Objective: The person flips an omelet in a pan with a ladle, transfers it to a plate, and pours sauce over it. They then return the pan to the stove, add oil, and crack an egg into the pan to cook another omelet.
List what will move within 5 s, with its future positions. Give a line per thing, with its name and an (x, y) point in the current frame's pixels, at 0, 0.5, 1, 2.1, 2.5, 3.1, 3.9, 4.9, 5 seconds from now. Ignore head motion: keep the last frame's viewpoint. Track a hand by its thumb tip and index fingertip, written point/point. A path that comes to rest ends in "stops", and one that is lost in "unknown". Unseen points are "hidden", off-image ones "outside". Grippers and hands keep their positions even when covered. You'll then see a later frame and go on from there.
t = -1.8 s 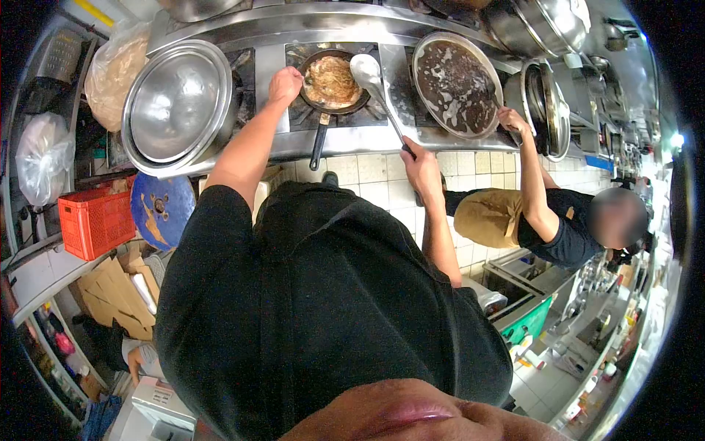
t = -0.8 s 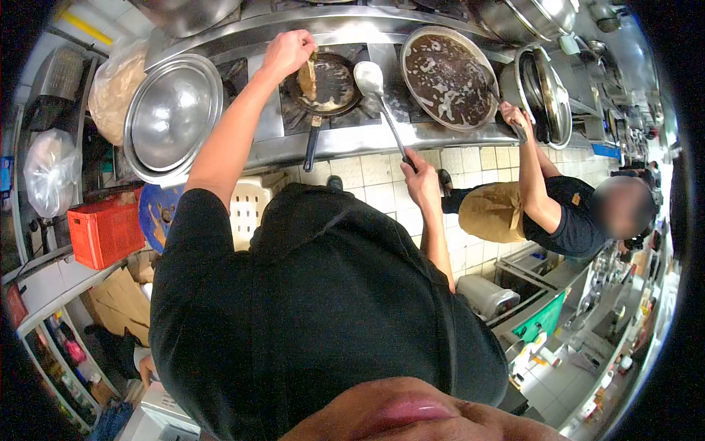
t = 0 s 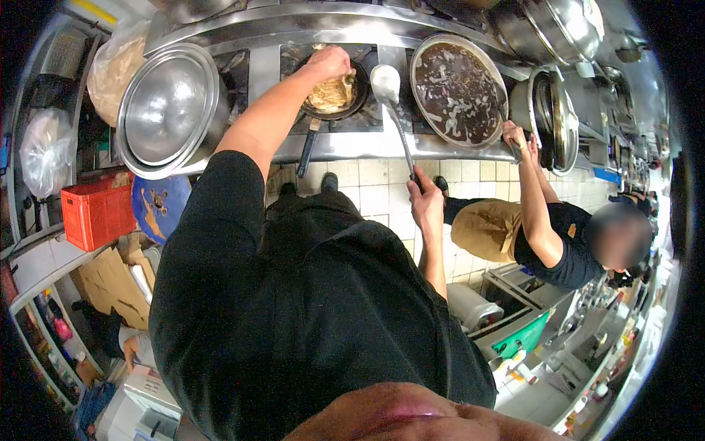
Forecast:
long steel ladle with black grip: (395, 116) (368, 104) (349, 111) (344, 99) (341, 112) (346, 110) (408, 108) (386, 109) (384, 105)
left hand: (349, 70)/(346, 69) (286, 105)/(287, 99) (247, 196)/(247, 191) (246, 209)/(246, 205) (247, 209)/(246, 205) (246, 204)/(246, 200) (368, 87)/(365, 81) (343, 77)/(344, 74) (345, 82)/(345, 77)
right hand: (411, 183)/(416, 171) (394, 167)/(398, 151) (381, 151)/(378, 137) (377, 135)/(376, 119) (382, 157)/(379, 140) (382, 148)/(378, 135) (415, 177)/(422, 161) (401, 170)/(404, 157) (400, 168)/(404, 154)

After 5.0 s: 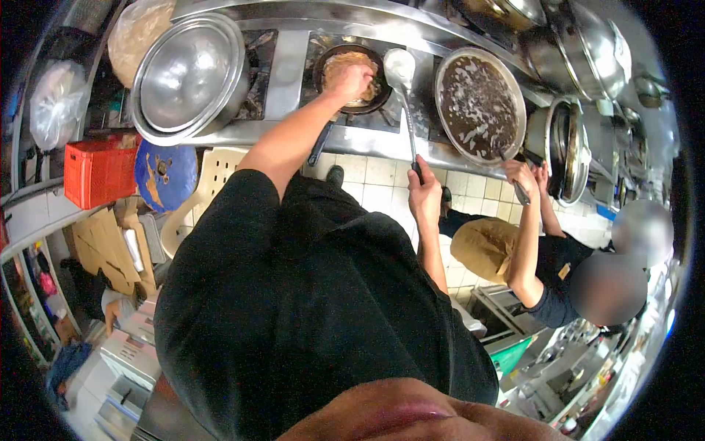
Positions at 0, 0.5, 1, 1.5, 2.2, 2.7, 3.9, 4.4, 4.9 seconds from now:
small black frying pan with dark handle: (352, 79) (352, 79) (352, 80) (350, 79) (345, 96) (367, 225) (492, 349) (536, 323) (561, 317)
long steel ladle with black grip: (407, 108) (343, 84) (290, 76) (291, 73) (365, 201) (387, 305) (484, 369) (535, 350) (558, 337)
browned omelet: (350, 79) (351, 79) (341, 81) (332, 81) (341, 116) (371, 268) (503, 368) (548, 341) (573, 327)
left hand: (370, 78)/(371, 73) (307, 161)/(306, 159) (325, 153)/(326, 148) (326, 142)/(328, 147) (307, 146)/(298, 158) (302, 257)/(293, 257) (476, 339)/(476, 331) (527, 318)/(527, 315) (559, 306)/(558, 302)
right hand: (412, 172)/(418, 160) (363, 151)/(367, 132) (288, 123)/(298, 106) (283, 127)/(301, 109) (344, 270)/(350, 268) (346, 343)/(347, 341) (457, 369)/(456, 369) (516, 355)/(514, 355) (547, 336)/(545, 336)

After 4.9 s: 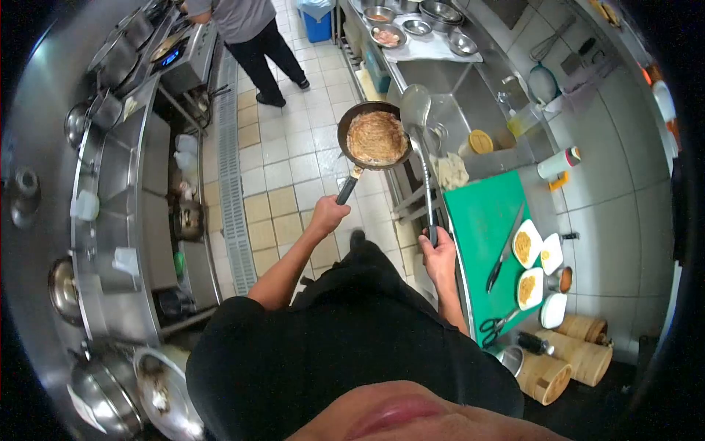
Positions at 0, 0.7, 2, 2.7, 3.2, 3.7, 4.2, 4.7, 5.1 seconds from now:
small black frying pan with dark handle: (376, 136) (376, 1) outside outside outside outside outside outside outside
long steel ladle with black grip: (424, 158) (405, 12) outside outside outside outside outside outside outside
browned omelet: (377, 138) (376, 5) outside outside outside outside outside outside outside
left hand: (346, 207)/(338, 210) (345, 35)/(339, 39) outside outside outside outside outside outside outside
right hand: (422, 238)/(424, 237) (398, 52)/(402, 54) outside outside outside outside outside outside outside

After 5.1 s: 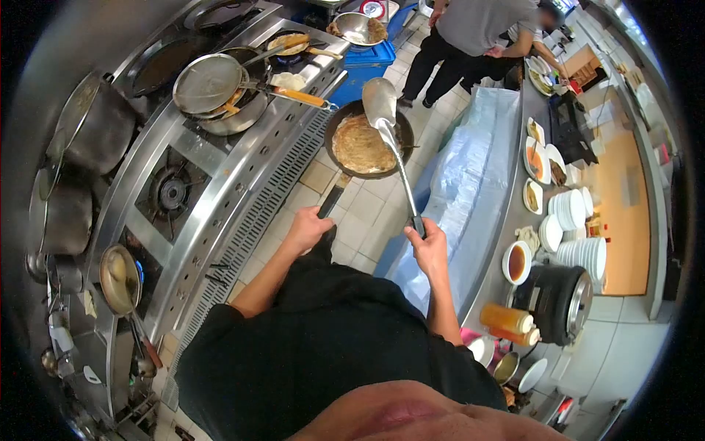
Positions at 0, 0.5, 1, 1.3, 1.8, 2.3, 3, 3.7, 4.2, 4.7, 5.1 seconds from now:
small black frying pan with dark handle: (369, 139) (393, 62) (378, 34) (374, 29) (367, 36) (365, 40) (361, 42) (362, 45) (361, 42) (362, 36) (363, 13)
long steel ladle with black grip: (397, 151) (422, 66) (412, 16) (396, 8) (366, 16) (360, 6) outside (378, 28) (381, 29) (380, 27) (392, 21)
browned omelet: (367, 143) (391, 70) (373, 41) (370, 37) (363, 43) (368, 31) (378, 19) (375, 29) stops
left hand: (333, 221)/(322, 224) (372, 117)/(364, 122) (380, 76)/(374, 83) (378, 64)/(373, 69) (377, 61)/(372, 66) (383, 62)/(381, 67) (380, 64)/(377, 70) (381, 64)/(379, 70) (380, 62)/(378, 66) (385, 61)/(381, 66) (392, 42)/(387, 48)
right hand: (408, 230)/(413, 225) (435, 117)/(436, 120) (431, 51)/(433, 52) (408, 31)/(410, 32) (390, 32)/(391, 33) (379, 18)/(380, 20) (380, 6)/(380, 5) (388, 46)/(390, 48) (390, 49)/(390, 50) (389, 47)/(391, 48) (401, 40)/(406, 45)

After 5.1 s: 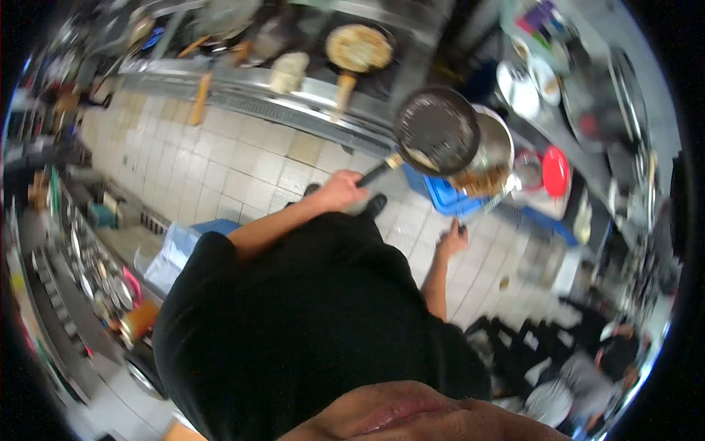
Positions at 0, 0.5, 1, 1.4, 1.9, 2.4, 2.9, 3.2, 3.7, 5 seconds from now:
small black frying pan with dark handle: (437, 131) (184, 79) (120, 77) (112, 51) outside outside outside outside outside outside
long steel ladle with black grip: (495, 200) (396, 151) outside outside outside outside outside outside outside outside
left hand: (367, 195)/(362, 188) (182, 176)/(179, 181) (119, 135)/(117, 143) (105, 98)/(103, 107) (122, 35)/(119, 43) outside outside outside outside outside
right hand: (455, 219)/(451, 227) (369, 184)/(368, 197) (223, 44)/(233, 49) outside outside outside outside outside outside outside

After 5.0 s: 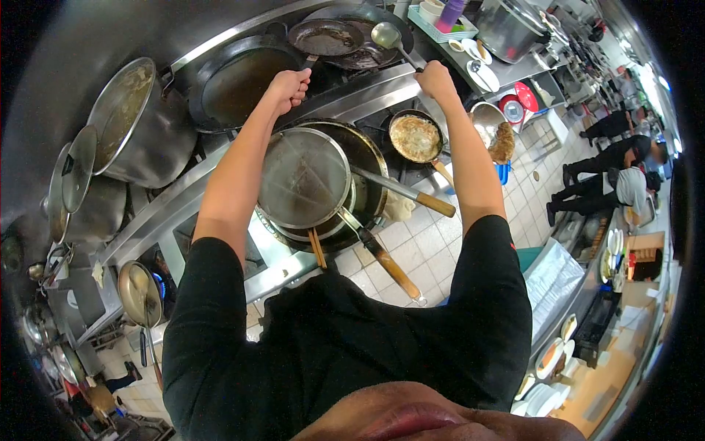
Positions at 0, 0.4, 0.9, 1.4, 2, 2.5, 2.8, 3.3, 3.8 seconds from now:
small black frying pan with dark handle: (326, 39) (322, 40) (325, 40) (332, 39) (332, 40) (328, 59) (320, 62) (325, 72) (313, 85)
long steel ladle with black grip: (402, 51) (397, 61) (377, 38) (353, 44) (374, 41) (351, 58) (355, 78) (366, 63) (365, 110)
left hand: (309, 70)/(305, 81) (307, 70)/(302, 82) (313, 70)/(309, 82) (318, 77)/(313, 88) (317, 82)/(312, 95) (305, 101)/(297, 114) (297, 105)/(288, 119) (296, 118)/(286, 132) (285, 141)/(278, 154)
right hand: (415, 73)/(427, 79) (406, 78)/(415, 85) (399, 62)/(407, 68) (386, 77)/(393, 72) (414, 83)/(419, 69) (409, 96)/(395, 79) (425, 104)/(410, 90) (428, 97)/(417, 78) (444, 149)/(438, 130)

